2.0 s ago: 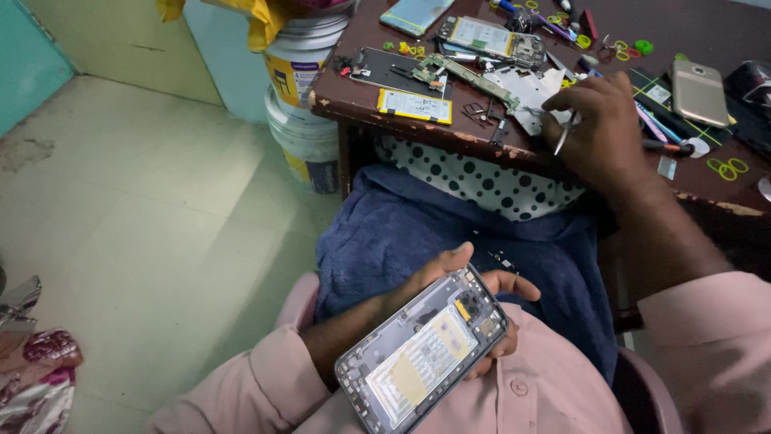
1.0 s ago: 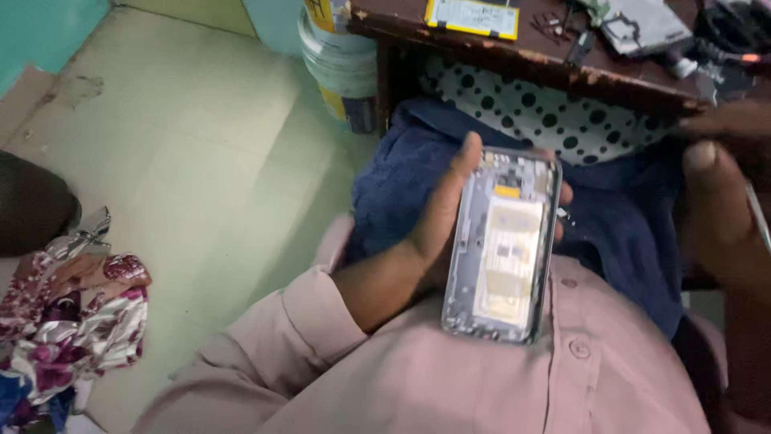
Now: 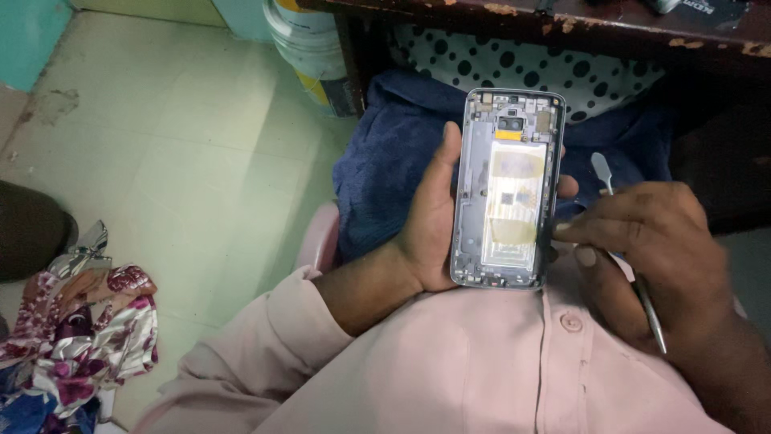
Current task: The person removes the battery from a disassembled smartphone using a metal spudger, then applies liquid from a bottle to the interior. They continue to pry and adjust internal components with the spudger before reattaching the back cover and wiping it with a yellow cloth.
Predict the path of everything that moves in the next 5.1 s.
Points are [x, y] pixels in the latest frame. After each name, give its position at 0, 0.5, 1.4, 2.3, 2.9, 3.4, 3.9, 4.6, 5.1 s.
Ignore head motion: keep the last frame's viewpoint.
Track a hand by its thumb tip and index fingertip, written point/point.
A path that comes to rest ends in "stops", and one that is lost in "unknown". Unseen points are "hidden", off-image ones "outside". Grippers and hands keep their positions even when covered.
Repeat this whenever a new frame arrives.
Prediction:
gray smartphone body: [507, 189] [505, 183] [504, 189] [522, 143] [549, 144] [561, 167] [563, 183] [591, 206] [565, 190]
metal spudger: [630, 259] [617, 259] [691, 216] [643, 267] [662, 243] [656, 247] [677, 232] [740, 169] [749, 133]
left hand: [445, 123]/[541, 160] [440, 121]/[541, 151] [445, 123]/[543, 156] [482, 122]/[504, 109] [530, 164]/[518, 98] [551, 185]/[543, 122] [565, 176]/[559, 129] [594, 219]/[592, 146] [562, 194]/[558, 133]
right hand: [589, 248]/[574, 241] [564, 273]/[545, 246] [626, 207]/[640, 183] [583, 252]/[583, 223] [609, 209]/[582, 192] [599, 215]/[598, 168] [616, 193]/[632, 138] [660, 124]/[664, 123] [748, 92]/[757, 53]

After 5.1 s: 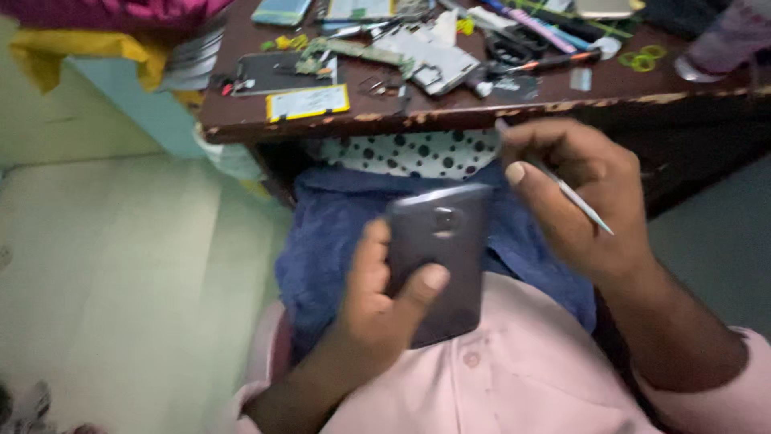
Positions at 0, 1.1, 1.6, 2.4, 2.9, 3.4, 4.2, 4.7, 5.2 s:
gray smartphone body: [436, 265] [416, 257] [421, 260] [404, 270] [403, 279] [406, 275] [404, 307] [405, 290] [405, 294]
metal spudger: [559, 182] [661, 51] hidden hidden [635, 67] stops
yellow cloth: hidden [628, 3] [628, 3] outside outside outside [480, 235] [453, 269] [456, 268]
clear bottle with pink label: [730, 43] [730, 43] [730, 43] [730, 43] [730, 43] [730, 43] [730, 43] [766, 9] [654, 93]
left hand: [432, 271]/[419, 222] [411, 292]/[400, 203] [418, 289]/[407, 203] [400, 295]/[392, 210] [397, 301]/[395, 222] [397, 296]/[399, 224] [383, 274]/[423, 263] [386, 253]/[430, 244] [382, 258]/[428, 257]
right hand: [519, 174]/[515, 148] [624, 85]/[639, 68] [606, 13]/outside outside outside outside [498, 152]/[495, 154] [703, 45]/outside [605, 129]/[691, 63]

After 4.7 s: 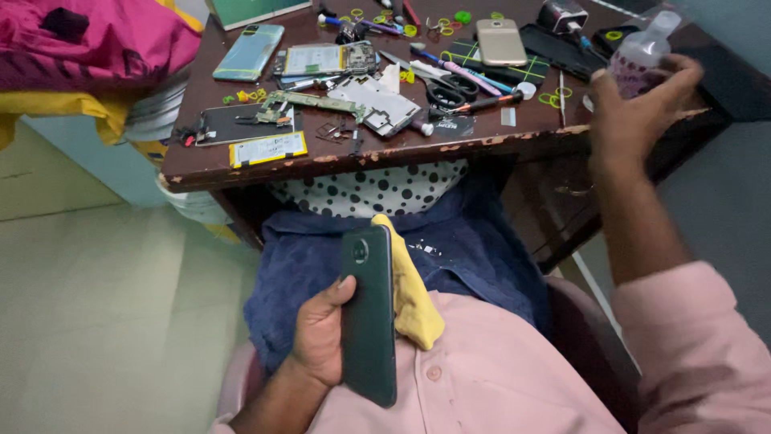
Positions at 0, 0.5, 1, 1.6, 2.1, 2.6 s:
clear bottle with pink label: [640, 60] [564, 127] [464, 214] [448, 231] stops
right hand: [601, 87]/[666, 56] [533, 157]/[590, 102] [486, 219]/[470, 183] [477, 229]/[450, 201] [468, 224]/[446, 201] [474, 230]/[448, 204]

